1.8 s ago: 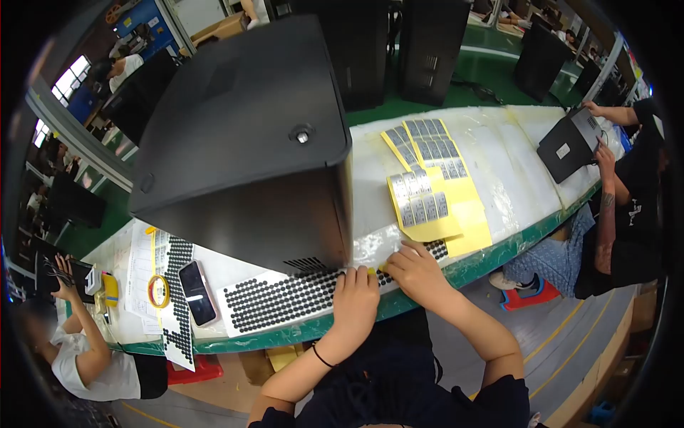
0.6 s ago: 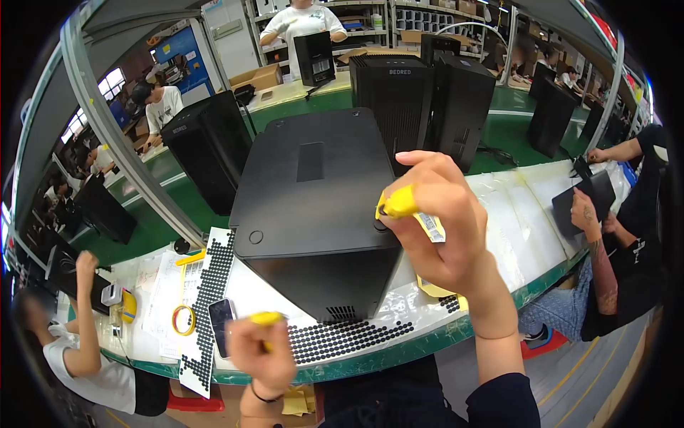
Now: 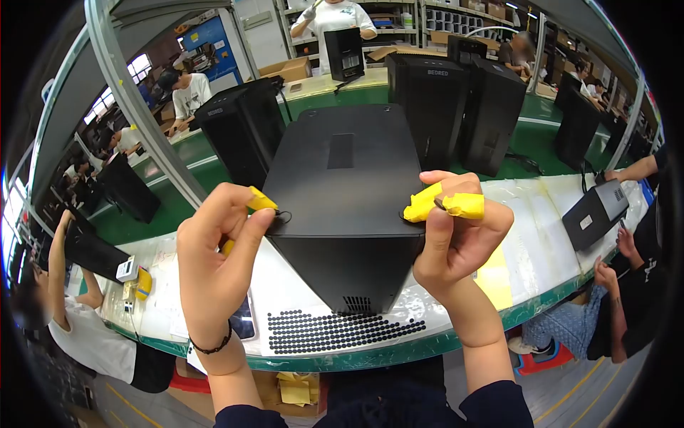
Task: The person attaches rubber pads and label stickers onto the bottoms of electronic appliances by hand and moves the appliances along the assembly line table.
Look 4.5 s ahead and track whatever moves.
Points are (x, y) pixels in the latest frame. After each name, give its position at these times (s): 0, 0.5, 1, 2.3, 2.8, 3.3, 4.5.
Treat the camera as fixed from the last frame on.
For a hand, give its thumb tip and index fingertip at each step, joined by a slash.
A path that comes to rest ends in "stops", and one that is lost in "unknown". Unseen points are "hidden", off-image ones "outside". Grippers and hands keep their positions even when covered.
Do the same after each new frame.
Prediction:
small yellow sheet of silver labels: (445, 266) (445, 266) (445, 266) (445, 266) (445, 266) (445, 266) (459, 266)
round black rubber pad: (439, 203) (441, 202) (443, 204) (394, 108) (391, 109) (391, 108) hidden
left hand: (265, 212)/(256, 203) (277, 206)/(268, 201) (274, 215)/(272, 207) (264, 157)/(245, 123) (309, 109)/(306, 89) (297, 114)/(306, 101) (452, 298)/(450, 275)
right hand: (420, 204)/(437, 207) (422, 201)/(431, 209) (423, 201)/(433, 207) (398, 106)/(399, 106) (401, 107)/(403, 110) (404, 109)/(404, 109) (464, 250)/(466, 250)

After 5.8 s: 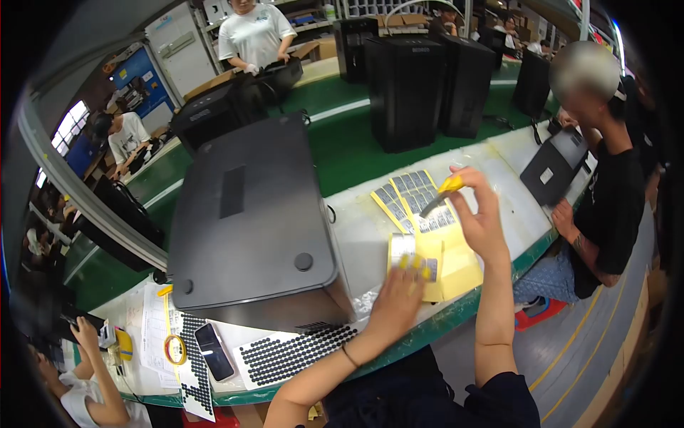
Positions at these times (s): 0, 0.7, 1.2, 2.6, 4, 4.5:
black dehumidifier: (256, 225) (259, 253) (280, 324) (277, 335) (176, 190) (177, 166)
silver product label: (432, 205) (255, 211) (264, 345) (266, 357) (127, 148) (153, 133)
round black rubber pad: (303, 261) (358, 289) (391, 415) (390, 425) hidden hidden
round black rubber pad: (187, 286) (198, 329) outside outside hidden hidden
round black rubber pad: hidden (159, 183) (164, 232) (163, 240) hidden hidden
left hand: (423, 299)/(422, 278) (179, 339)/(143, 263) outside/(158, 369) outside/(191, 398) (268, 238)/(253, 220) (233, 200)/(223, 181)
right hand: (450, 194)/(452, 185) (192, 189)/(180, 162) (205, 338)/(161, 289) (208, 350)/(170, 318) (146, 167)/(160, 135) (166, 139)/(172, 128)

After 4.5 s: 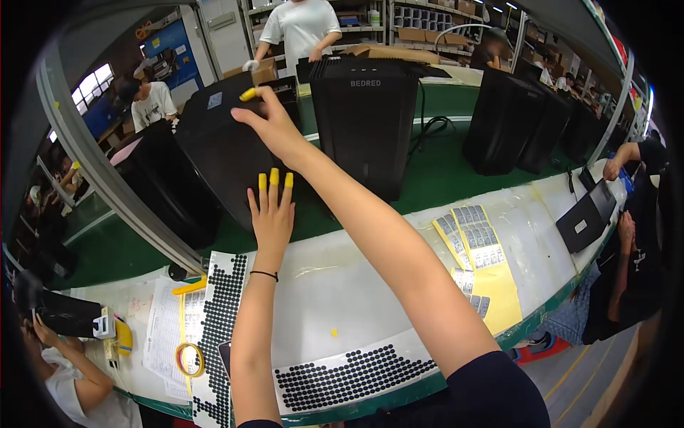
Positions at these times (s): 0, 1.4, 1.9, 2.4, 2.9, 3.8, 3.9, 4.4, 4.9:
black dehumidifier: (230, 150) (299, 131) stops
black dehumidifier: (363, 123) (511, 119) (538, 111) (555, 148) (576, 155) (523, 190) (524, 208) (471, 200) (479, 187)
silver product label: (215, 101) (372, 10) stops
left hand: (291, 204)/(286, 180) (532, 304)/(528, 289) (523, 173)/(515, 175) (518, 168)/(525, 173) (590, 228)/(547, 178) (477, 313)/(441, 246) (471, 317)/(447, 251) (414, 346)/(404, 331) (422, 375)/(421, 361)
right hand: (235, 112)/(243, 101) (540, 91)/(543, 100) (571, 114)/(563, 118) (590, 161)/(576, 161) (571, 195)/(555, 202) (501, 225)/(485, 231) (483, 226)/(468, 230) (471, 260)/(460, 258) (450, 344)/(443, 337)

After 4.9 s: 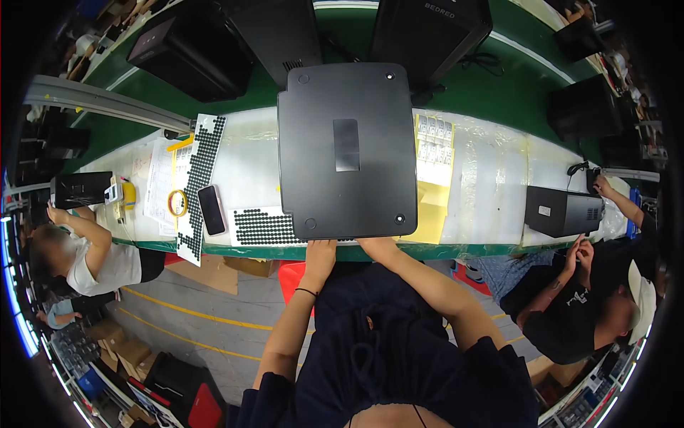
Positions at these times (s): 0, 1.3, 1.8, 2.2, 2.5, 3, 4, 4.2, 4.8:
round black rubber pad: hidden (257, 137) (277, 119) (282, 84) (295, 72) (301, 76) stops
round black rubber pad: hidden hidden hidden (381, 53) (382, 52) (382, 55) (396, 214) (395, 216) (388, 223)
round black rubber pad: hidden hidden hidden hidden hidden hidden (288, 228) (292, 228) (303, 220)
left hand: (332, 244)/(335, 233) (256, 142)/(250, 144) (277, 125)/(266, 126) (280, 90)/(272, 91) (290, 78)/(280, 74) (297, 85)/(291, 84) (283, 238)/(253, 215) (290, 241)/(263, 219) (296, 226)/(288, 214)
right hand: (354, 231)/(352, 223) (394, 68)/(403, 60) (400, 77)/(402, 74) (385, 70)/(388, 53) (383, 70)/(387, 52) (381, 71)/(385, 52) (402, 234)/(412, 221) (396, 242)/(409, 226) (387, 241)/(392, 223)

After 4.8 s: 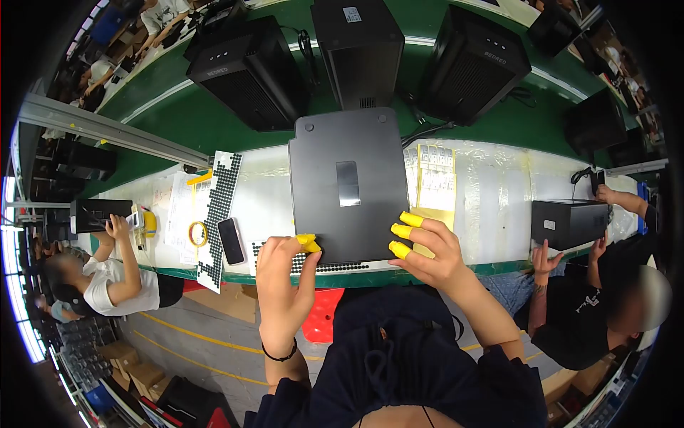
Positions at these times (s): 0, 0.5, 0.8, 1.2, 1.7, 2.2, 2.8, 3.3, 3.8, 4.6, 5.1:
black dehumidifier: (471, 64) (471, 64) (471, 64) (487, 65) (505, 82) (524, 162) (490, 171) (497, 172) stops
small yellow sheet of silver labels: hidden hidden (410, 225) (410, 225) (410, 225) (410, 225) (410, 225) (402, 224) (414, 245) (421, 262) (423, 241)
silver product label: hidden hidden hidden hidden hidden hidden hidden hidden hidden (423, 239) (435, 253)
round black rubber pad: (392, 248) (387, 250) (383, 251) (379, 252) (396, 244) (393, 245) (394, 246) stops
left hand: (313, 253)/(306, 243) (314, 268)/(315, 268) (323, 250)/(282, 222) (319, 248)/(294, 226) (325, 243)/(305, 228) (321, 246)/(299, 221) (323, 256)/(306, 238) (398, 269)/(404, 263) (397, 258)/(400, 247) (408, 241)/(413, 246) (413, 224)/(406, 210)
right hand: (392, 264)/(395, 248) (391, 260)/(395, 252) (463, 175)/(476, 150) (488, 22)/(497, 22) (516, 41)/(520, 53) (545, 96)/(547, 120) (507, 108)/(511, 119) (411, 223)/(413, 213) (425, 226)/(424, 226) (428, 238)/(432, 234) (448, 249)/(451, 243)

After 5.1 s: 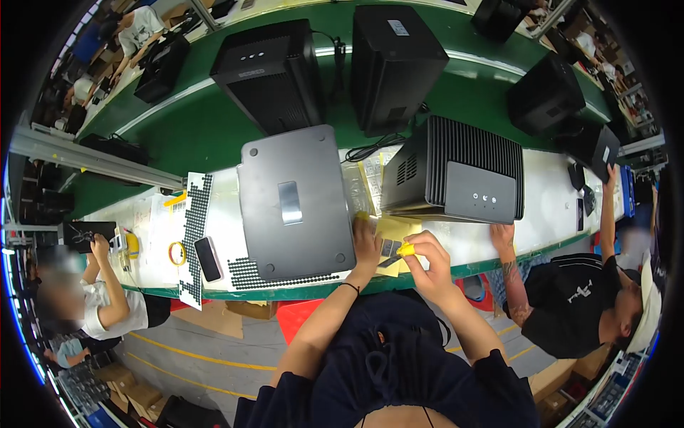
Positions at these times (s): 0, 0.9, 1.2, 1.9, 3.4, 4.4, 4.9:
black dehumidifier: (296, 202) (303, 205) (305, 204) (306, 205) (204, 105) (219, 89) (219, 89)
black dehumidifier: (457, 171) (457, 171) (457, 171) (457, 171) (457, 171) (457, 171) (464, 193)
small yellow sheet of silver labels: (389, 248) (352, 252) stops
silver product label: (390, 260) (275, 207) (276, 205) (273, 205) (189, 78) (194, 59) (194, 59)
left hand: (378, 231)/(370, 219) (271, 262)/(241, 235) (271, 263)/(243, 236) (268, 261)/(243, 234) (238, 262)/(220, 256) (337, 222)/(343, 219) (391, 202)/(417, 221)
right hand: (403, 255)/(405, 249) (277, 190)/(273, 166) (279, 192)/(276, 167) (276, 188)/(273, 168) (208, 70)/(229, 53) (354, 62)/(359, 58) (521, 159)/(511, 164)

